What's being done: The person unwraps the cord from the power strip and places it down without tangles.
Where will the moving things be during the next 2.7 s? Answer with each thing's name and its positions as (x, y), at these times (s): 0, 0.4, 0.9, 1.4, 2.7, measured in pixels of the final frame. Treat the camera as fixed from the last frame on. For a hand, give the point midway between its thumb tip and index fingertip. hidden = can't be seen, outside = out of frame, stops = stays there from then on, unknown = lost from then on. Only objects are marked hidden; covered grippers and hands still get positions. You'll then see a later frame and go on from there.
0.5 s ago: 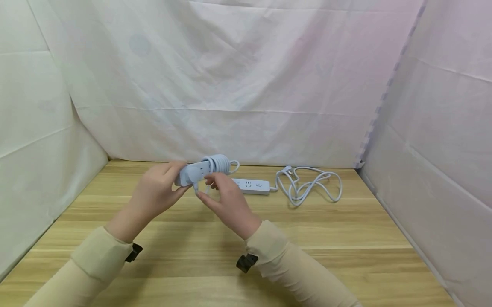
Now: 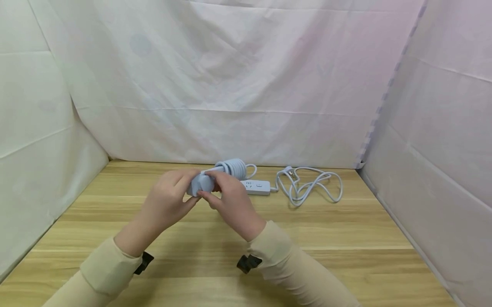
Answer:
white power strip with coiled cord: (217, 176) (224, 180) (232, 179) (239, 181) (235, 184)
left hand: (199, 183) (208, 189) (225, 182) (229, 185) (226, 189)
right hand: (202, 185) (209, 189) (216, 189) (222, 190) (223, 197)

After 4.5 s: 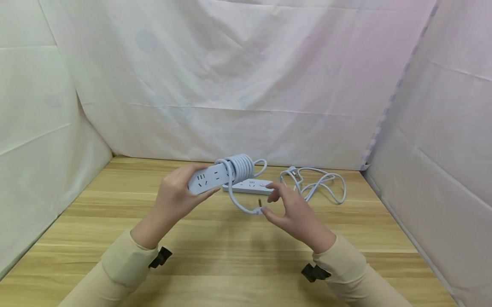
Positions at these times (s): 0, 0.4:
right hand: (265, 199) (268, 189)

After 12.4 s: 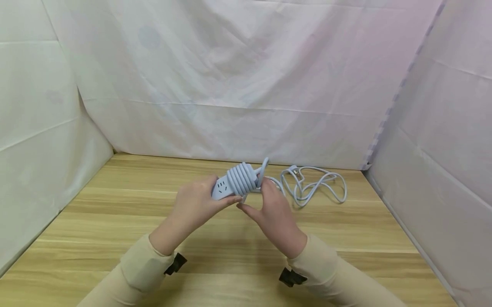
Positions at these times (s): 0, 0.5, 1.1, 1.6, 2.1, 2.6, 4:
white power strip with coiled cord: (228, 185) (229, 185) (227, 186) (224, 186) (219, 190) (220, 199) (199, 196)
left hand: (227, 199) (232, 189) (231, 191) (229, 192) (224, 196) (221, 208) (202, 207)
right hand: (244, 193) (243, 196) (241, 190) (232, 206) (241, 212) (252, 207) (278, 219)

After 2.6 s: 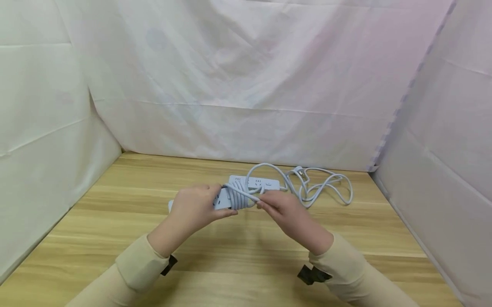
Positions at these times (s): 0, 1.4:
white power strip with coiled cord: (224, 199) (204, 196)
left hand: (225, 207) (206, 207)
right hand: (257, 207) (281, 220)

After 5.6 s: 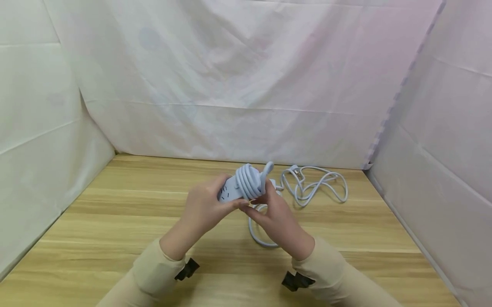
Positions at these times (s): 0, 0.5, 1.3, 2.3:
white power strip with coiled cord: (234, 188) (234, 187) (226, 186) (224, 191)

